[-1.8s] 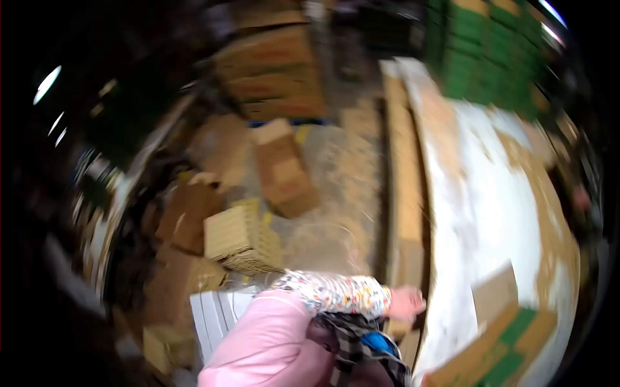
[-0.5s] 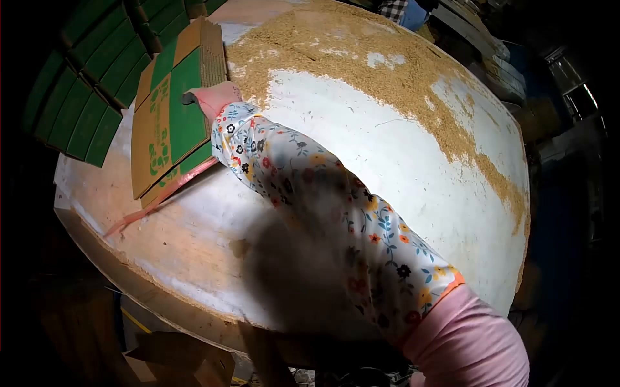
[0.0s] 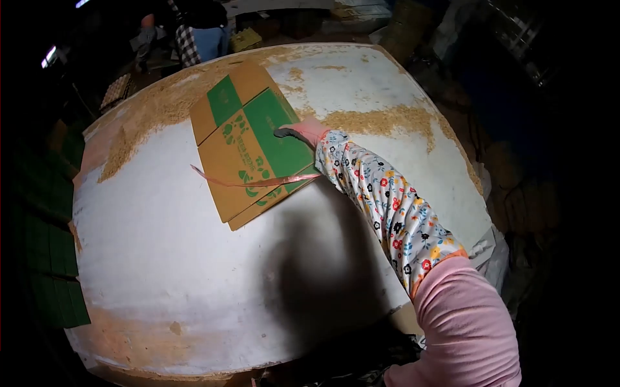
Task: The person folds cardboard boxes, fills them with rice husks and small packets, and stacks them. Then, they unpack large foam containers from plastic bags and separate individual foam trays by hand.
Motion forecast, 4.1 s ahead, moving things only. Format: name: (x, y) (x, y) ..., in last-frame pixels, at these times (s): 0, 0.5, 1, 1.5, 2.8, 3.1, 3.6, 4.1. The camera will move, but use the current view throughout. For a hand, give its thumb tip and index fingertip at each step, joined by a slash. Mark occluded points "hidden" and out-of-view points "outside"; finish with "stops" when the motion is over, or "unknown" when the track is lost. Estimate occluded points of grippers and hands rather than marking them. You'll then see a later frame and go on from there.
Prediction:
bundle of flattened green and brown cartons: (252, 145) (468, 127) (485, 213) (483, 334) (368, 296) stops
large strapped bundle of white foam trays: hidden hidden (489, 289) (489, 289) (489, 289) (489, 289) (446, 379) (432, 385)
left hand: (253, 378)/(263, 378) (369, 316)/(360, 323) (397, 292)/(381, 271) (428, 329)/(434, 304) (464, 337)/(463, 329) (456, 347)/(456, 342) outside outside
right hand: (279, 138)/(285, 135) (487, 145)/(498, 136) (508, 249)/(519, 239) (498, 356)/(506, 354) outside outside outside outside

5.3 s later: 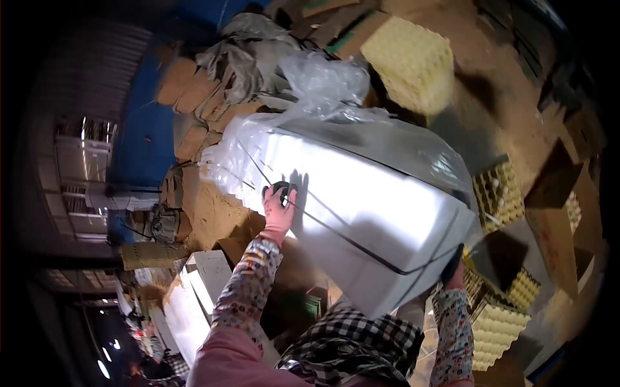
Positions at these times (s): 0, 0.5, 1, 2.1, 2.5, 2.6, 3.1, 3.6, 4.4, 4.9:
large strapped bundle of white foam trays: (358, 218) (370, 188) outside (173, 371) outside outside (173, 348) stops
narrow strapped bundle of white foam trays: (336, 199) (336, 199) (336, 199) (336, 199) (336, 199) (336, 199) (336, 199) (336, 199) (298, 197) (281, 189)
large clear plastic bag: (358, 140) (358, 140) (358, 140) (358, 140) (358, 140) (358, 140) (358, 140) (358, 140) (358, 140) (241, 152)
left hand: (298, 191)/(294, 186) (326, 193)/(312, 206) unknown
right hand: (462, 246)/(448, 241) (478, 284)/(468, 276) unknown

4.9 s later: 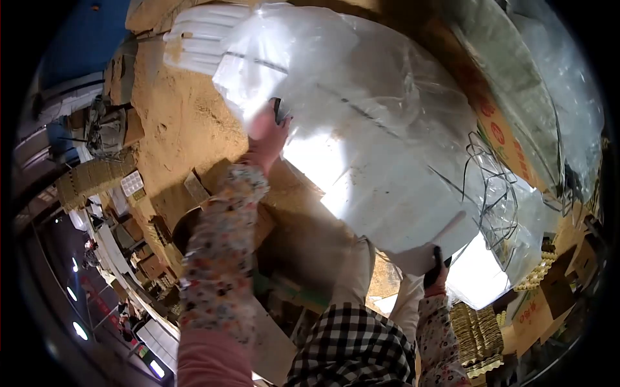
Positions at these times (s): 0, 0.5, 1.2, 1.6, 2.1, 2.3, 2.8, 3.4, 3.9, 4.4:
narrow strapped bundle of white foam trays: (358, 160) (350, 151) (345, 153) (348, 157) (360, 132) (351, 104) (351, 104) (351, 104) hidden hidden
large clear plastic bag: (344, 87) (288, 79) (277, 63) (276, 68) (248, 71) (261, 66) stops
white foam tray: hidden hidden hidden hidden (408, 146) (415, 145) (412, 128) (268, 352) outside outside
small stack of white foam trays: hidden hidden hidden hidden (422, 212) (408, 217) (399, 204) outside outside (191, 381)
white foam tray: hidden hidden hidden hidden (454, 246) (445, 237) (425, 235) outside (174, 378) (161, 329)
left hand: (285, 116)/(270, 99) (261, 153)/(259, 135) (210, 95)/(200, 94) (222, 87)/(213, 88) (217, 73)/(223, 77) (299, 91)/(304, 87) (366, 132)/(367, 138) outside/(244, 378) outside outside/(196, 386)
right hand: (437, 253)/(441, 245) (436, 249)/(437, 240) (439, 252)/(439, 243) (444, 253)/(438, 246) (460, 252)/(456, 245) (450, 247)/(447, 238) (437, 251)/(433, 245) (441, 374)/(439, 343) (176, 384)/(167, 371) (178, 339)/(164, 328)

